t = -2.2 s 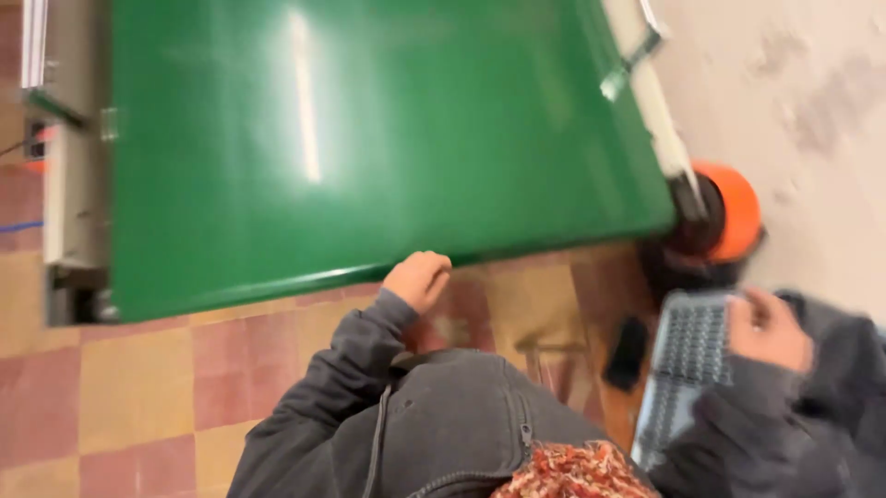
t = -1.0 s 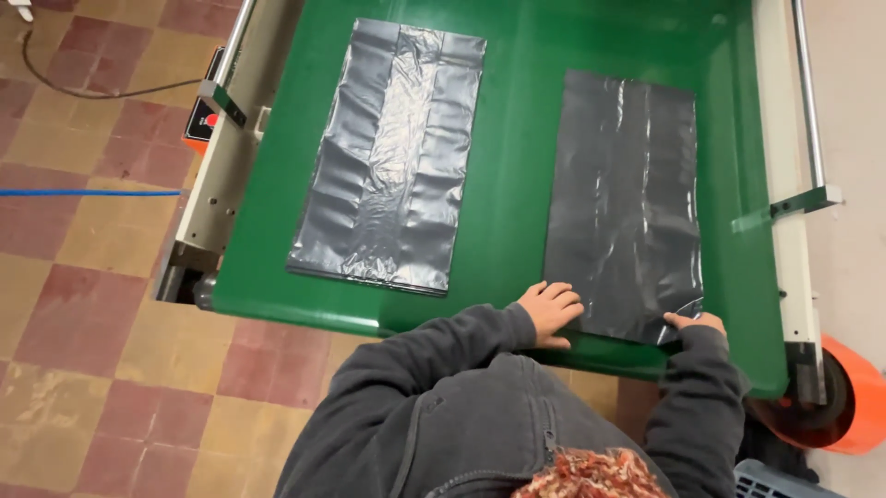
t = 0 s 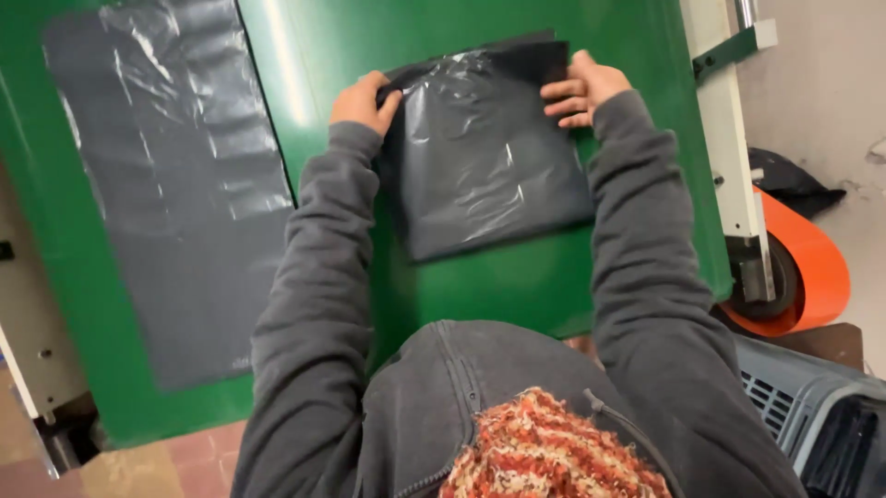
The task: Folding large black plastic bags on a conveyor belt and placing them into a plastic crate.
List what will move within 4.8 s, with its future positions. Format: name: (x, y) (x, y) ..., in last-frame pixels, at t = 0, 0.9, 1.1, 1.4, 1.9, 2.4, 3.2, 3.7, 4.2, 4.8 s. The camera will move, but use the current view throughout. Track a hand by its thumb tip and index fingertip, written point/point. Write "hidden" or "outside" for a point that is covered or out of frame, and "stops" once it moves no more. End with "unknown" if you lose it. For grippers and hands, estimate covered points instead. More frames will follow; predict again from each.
black plastic bag: (485, 152) (485, 195) (490, 201) (501, 202) (532, 208) (498, 217) stops
black plastic bag: (177, 187) (177, 187) (177, 187) (177, 187) (177, 187) (177, 187) (183, 254) (270, 210) (262, 206) (247, 251)
left hand: (402, 101)/(389, 95) (353, 179)/(411, 165) (409, 220)/(390, 195) (453, 260)/(451, 251) (489, 202)/(479, 202) (384, 291)/(350, 257) (245, 374)/(239, 359) (167, 173)/(157, 169) (206, 190)/(195, 179) (163, 275)/(159, 255)
right hand: (585, 55)/(562, 78) (570, 202)/(562, 196) (577, 214)/(568, 206) (533, 253)/(518, 230) (547, 241)/(541, 226) (475, 271)/(477, 250) (324, 340)/(308, 334) (325, 147)/(325, 129) (300, 143)/(297, 120) (333, 248)/(317, 244)

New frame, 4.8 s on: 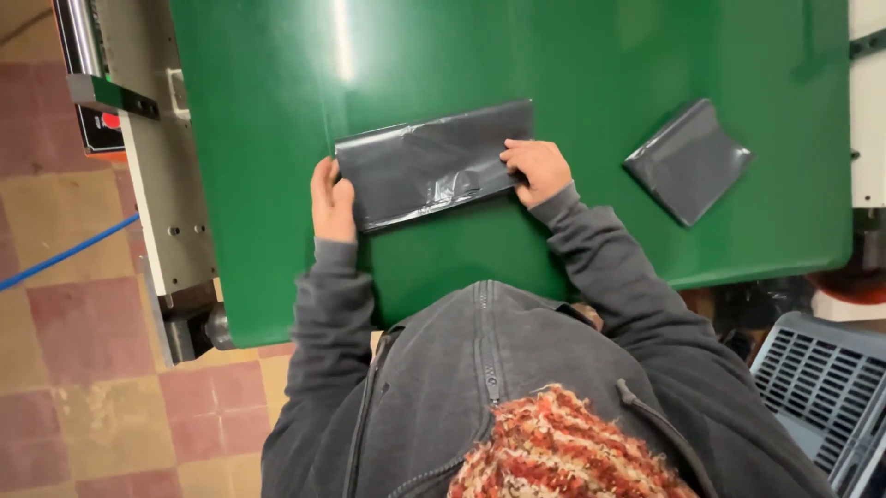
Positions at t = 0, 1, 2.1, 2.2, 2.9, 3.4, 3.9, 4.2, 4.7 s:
black plastic bag: (688, 162) (688, 162) (672, 211) (673, 224) outside outside hidden hidden hidden
black plastic bag: (435, 166) (482, 177) (630, 190) (620, 196) outside outside hidden hidden hidden
black plastic bag: hidden hidden hidden hidden hidden hidden outside outside (777, 125)
left hand: (342, 181)/(330, 160) (469, 163)/(443, 155) (644, 173)/(635, 154) (650, 190)/(647, 172) (736, 363)/(751, 357) (691, 332)/(690, 327) (686, 302)/(693, 290) (674, 290)/(653, 288) (659, 274)/(648, 262)
right hand: (520, 176)/(511, 168) (503, 203)/(498, 195) (699, 202)/(781, 160) (702, 212)/(780, 162) outside outside outside outside (780, 195)/(845, 194)

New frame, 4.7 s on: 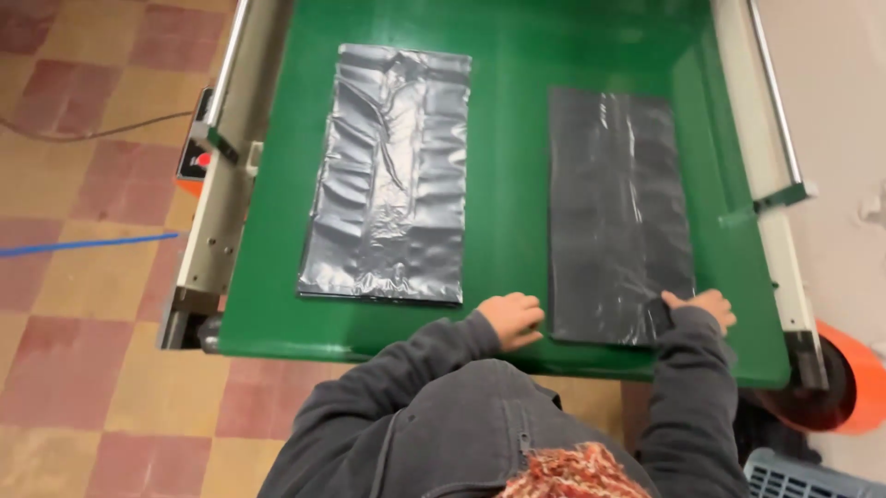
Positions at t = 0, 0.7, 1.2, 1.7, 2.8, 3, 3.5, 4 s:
black plastic bag: (619, 214) (573, 205) (610, 215) (580, 206) (607, 250) (608, 255) (611, 272) (596, 263)
left hand: (538, 334)/(530, 323) (548, 328)/(547, 298) (496, 306)/(501, 298) (506, 160)/(494, 154) (529, 288)/(525, 258) (534, 304)/(533, 299) (570, 255)/(563, 269) (549, 259)/(537, 242)
right hand: (662, 293)/(713, 297) (662, 270)/(679, 242) (687, 323)/(671, 304) (631, 170)/(651, 158) (636, 296)/(630, 281) (595, 313)/(590, 279) (613, 310)/(607, 300) (546, 272)/(556, 236)

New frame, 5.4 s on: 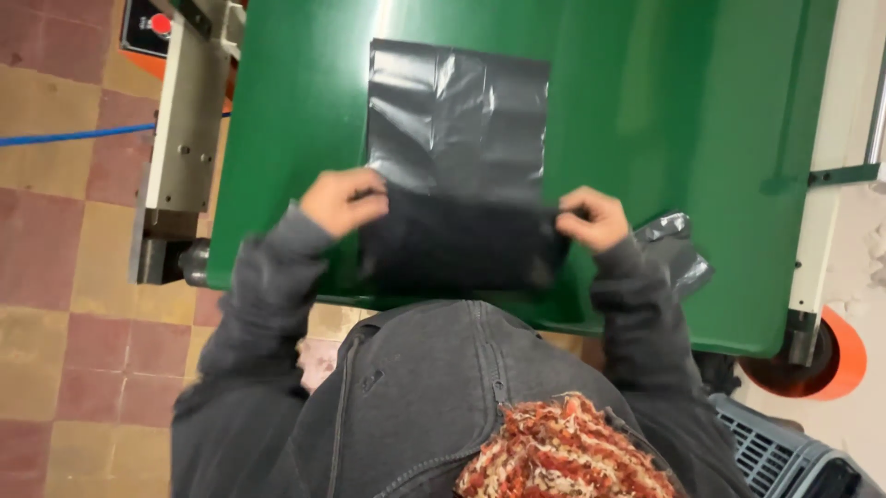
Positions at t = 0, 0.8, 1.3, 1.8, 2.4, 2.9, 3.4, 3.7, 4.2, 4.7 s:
black plastic bag: (674, 257) (674, 257) (674, 257) (674, 257) (674, 257) (674, 257) (647, 257) (647, 297) outside hidden
black plastic bag: (460, 173) (435, 160) (430, 180) (444, 195) (466, 213) (635, 248) (617, 238) (594, 263) outside hidden
left hand: (383, 205)/(381, 192) (412, 115)/(408, 116) (328, 133)/(354, 129) (409, 254)/(406, 246) (473, 194)/(453, 174) (666, 237)/(648, 222) (655, 231)/(652, 196) (660, 285)/(670, 269) (764, 458)/(798, 454) (684, 398)/(685, 393)
right hand: (558, 221)/(560, 211) (497, 100)/(504, 86) (494, 213)/(491, 202) (435, 265)/(422, 238) (487, 247)/(490, 243) (701, 271)/(737, 273) (680, 262)/(733, 253) (681, 303)/(750, 270) outside outside

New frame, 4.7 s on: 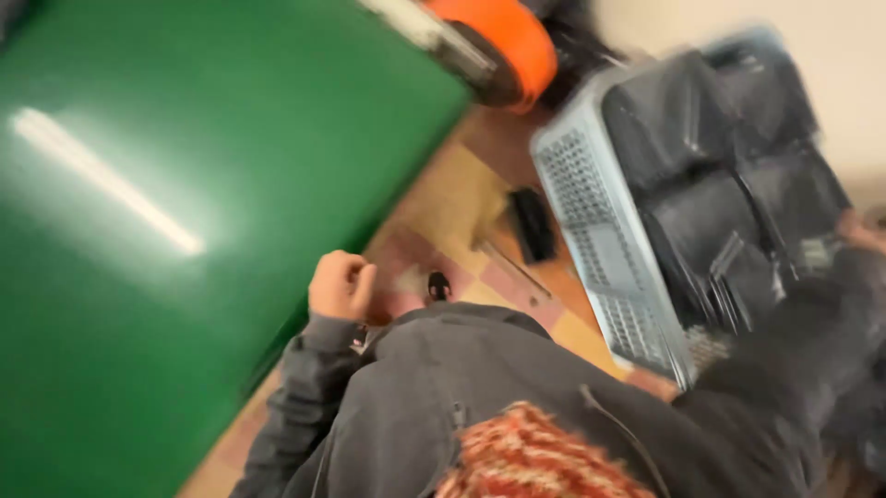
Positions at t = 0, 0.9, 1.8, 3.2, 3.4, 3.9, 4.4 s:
black plastic bag: hidden (307, 67) (242, 120) (266, 121) (265, 120) (323, 122) (315, 119)
left hand: (367, 268)/(358, 266) (295, 266)/(282, 250) (184, 246)/(184, 232) (137, 161)/(168, 141) (206, 182)/(176, 165) (274, 145)/(282, 144) (232, 150)/(209, 150)
right hand: (771, 165)/(768, 181) (398, 104)/(437, 81) (359, 85)/(346, 95) (309, 91)/(290, 88) (306, 108)/(278, 92) (336, 171)/(329, 170) (344, 109)/(347, 97)

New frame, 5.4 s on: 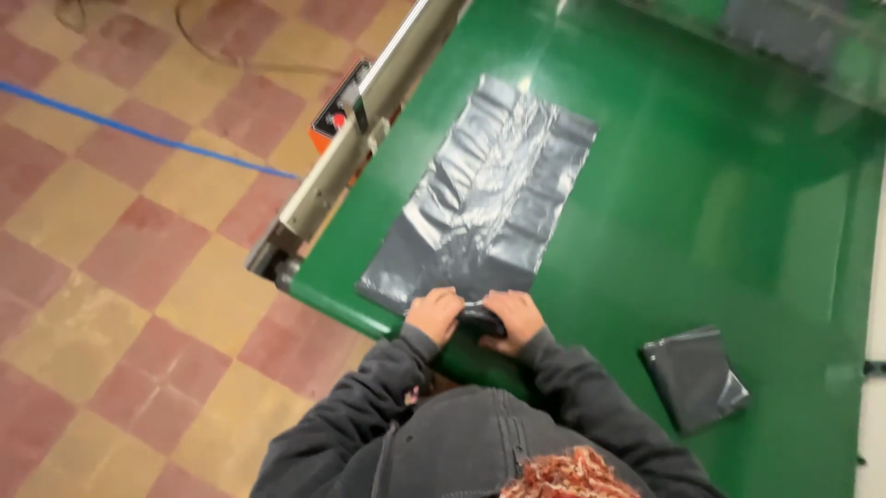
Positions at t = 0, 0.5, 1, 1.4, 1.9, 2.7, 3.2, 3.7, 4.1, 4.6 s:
black plastic bag: (695, 379) (695, 379) (695, 379) (695, 379) (695, 379) (695, 379) (695, 379) (689, 325) (679, 364) outside
black plastic bag: (482, 205) (520, 190) (518, 180) (518, 168) (527, 176) (565, 243) (701, 299) (732, 322) (732, 373) outside
left hand: (457, 321)/(462, 305) (443, 216)/(444, 209) (486, 109)/(473, 98) (462, 132)/(483, 158) (454, 169)/(439, 145) (540, 207)/(526, 217) (666, 278)/(660, 265) (711, 299)/(701, 275) (726, 345)/(747, 337) (749, 375)/(764, 370)
right hand: (486, 335)/(486, 305) (567, 262)/(565, 255) (568, 151)/(587, 130) (564, 152)/(568, 143) (568, 230)/(569, 219) (561, 277)/(553, 273) (686, 310)/(720, 322) (734, 332)/(781, 335) (743, 359)/(772, 336) outside

